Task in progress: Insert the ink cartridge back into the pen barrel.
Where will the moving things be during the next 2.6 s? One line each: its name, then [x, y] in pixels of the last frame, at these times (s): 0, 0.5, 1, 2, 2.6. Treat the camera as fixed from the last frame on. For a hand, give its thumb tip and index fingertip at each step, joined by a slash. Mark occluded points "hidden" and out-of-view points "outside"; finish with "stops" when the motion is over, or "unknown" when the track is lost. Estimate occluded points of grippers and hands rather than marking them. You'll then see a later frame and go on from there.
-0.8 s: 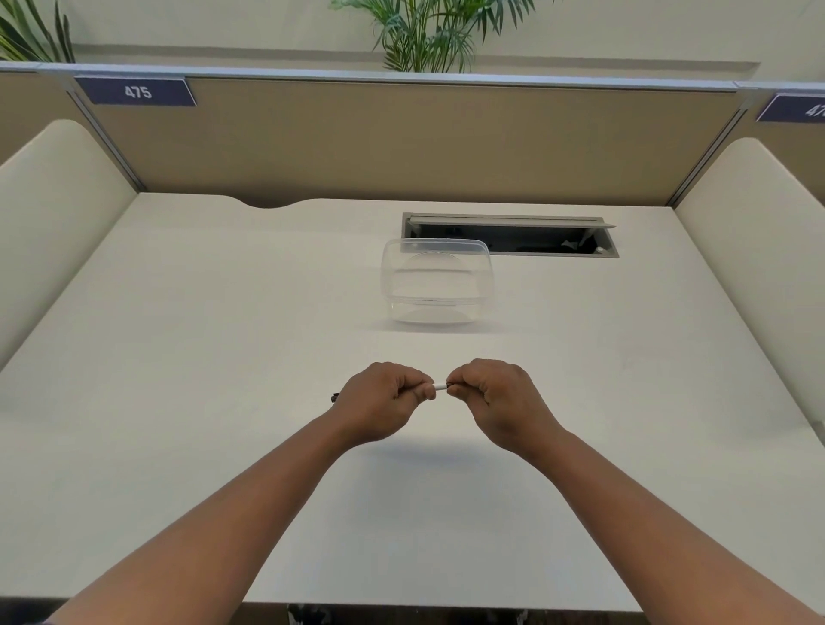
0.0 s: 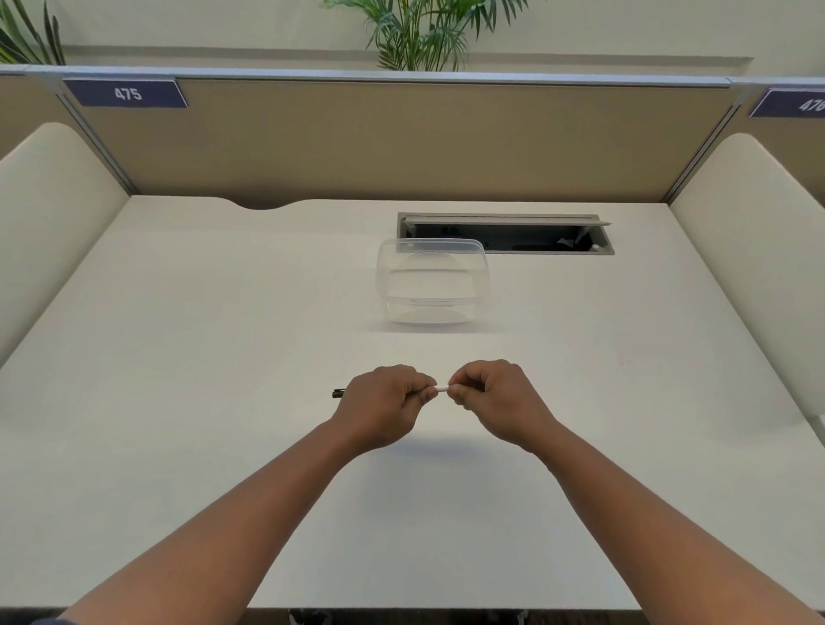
white pen with black cap: [405, 390] [413, 385] [429, 368] [437, 383] [436, 384]
left hand: [431, 385]/[429, 401] [428, 382]/[437, 378] [383, 366]/[392, 360] [392, 384]/[399, 380] [393, 386]/[400, 379]
right hand: [452, 388]/[451, 399] [460, 384]/[458, 388] [486, 376]/[482, 374] [480, 388]/[475, 386] [477, 390]/[473, 386]

